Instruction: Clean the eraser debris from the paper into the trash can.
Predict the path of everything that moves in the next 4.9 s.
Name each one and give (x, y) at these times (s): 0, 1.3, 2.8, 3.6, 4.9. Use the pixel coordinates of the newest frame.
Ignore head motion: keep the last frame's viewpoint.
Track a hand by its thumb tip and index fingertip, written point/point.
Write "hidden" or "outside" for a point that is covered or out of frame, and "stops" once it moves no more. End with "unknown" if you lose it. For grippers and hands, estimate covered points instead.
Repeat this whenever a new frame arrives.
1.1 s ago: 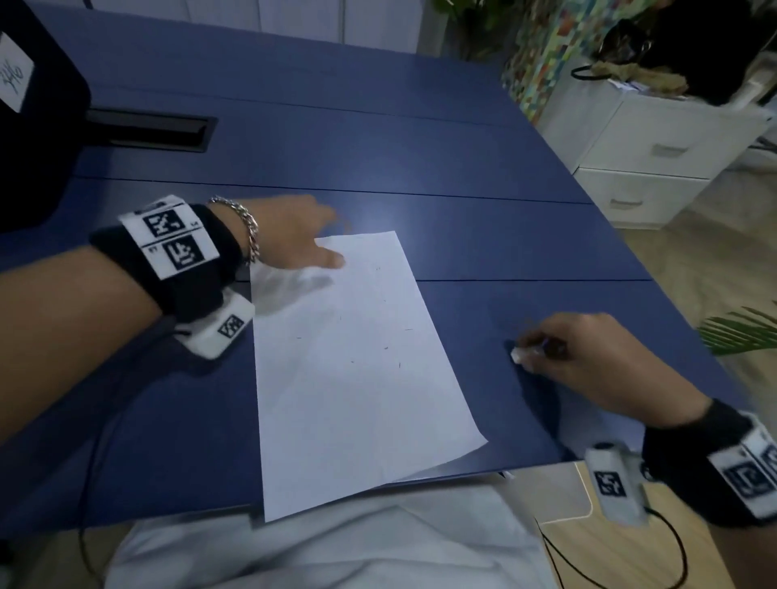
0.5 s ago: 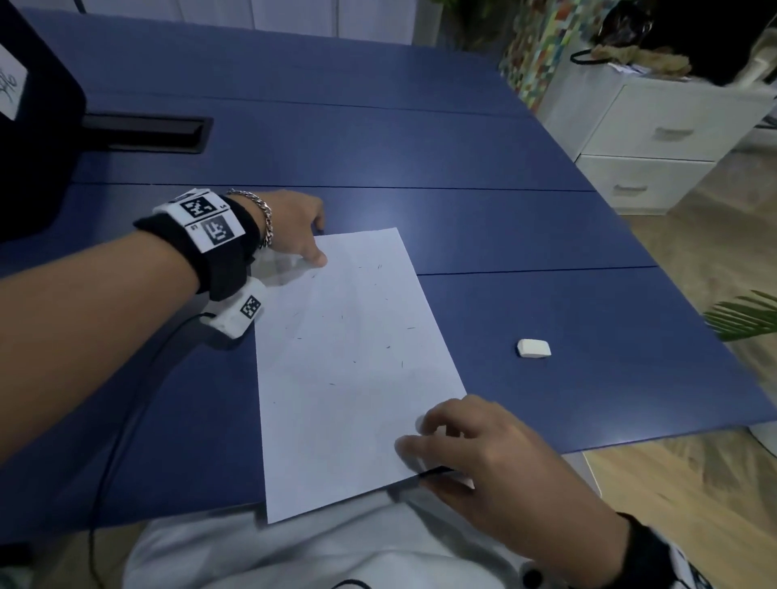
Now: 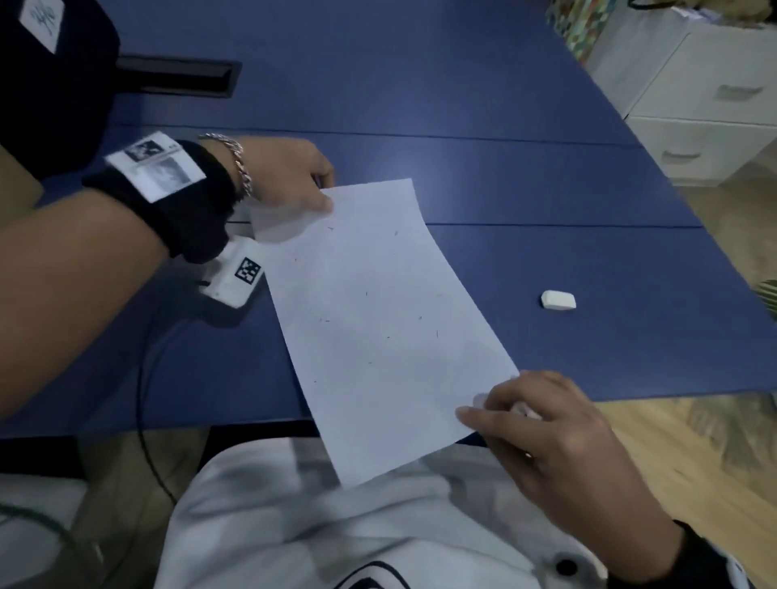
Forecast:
white sheet of paper: (379, 325) (540, 502) (531, 424) (531, 431) (508, 421)
left hand: (330, 206)/(322, 205) (473, 508)/(488, 499) (492, 413)/(505, 413) (498, 427)/(504, 429) (500, 397)/(486, 402)
right hand: (489, 423)/(468, 411) (660, 505)/(641, 477) (539, 465)/(526, 442) (542, 448)/(552, 438) (560, 444)/(551, 449)

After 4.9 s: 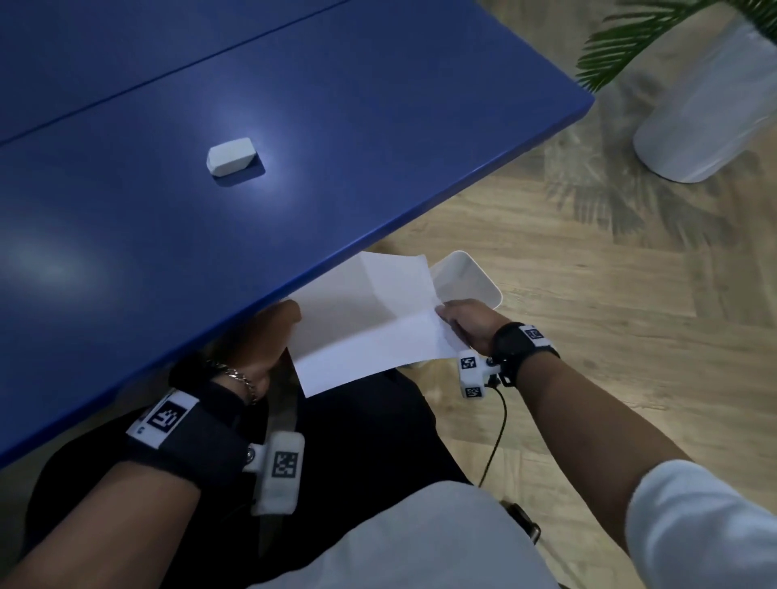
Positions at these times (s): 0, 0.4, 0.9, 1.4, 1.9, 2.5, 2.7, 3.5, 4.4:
white sheet of paper: (368, 319) (369, 315) (397, 308) (367, 331) (373, 336) (438, 344) (514, 376) outside outside
left hand: (306, 310)/(300, 323) (321, 312)/(310, 340) (340, 331)/(342, 329) (340, 319)/(339, 319) (306, 322)/(319, 318) (301, 383)/(300, 385) (260, 451)/(255, 458) outside outside
right hand: (438, 309)/(433, 319) (444, 315)/(446, 324) (351, 319)/(336, 282) (366, 285)/(362, 253) (453, 287)/(450, 315) (554, 312)/(533, 309) (657, 311)/(623, 314) unknown

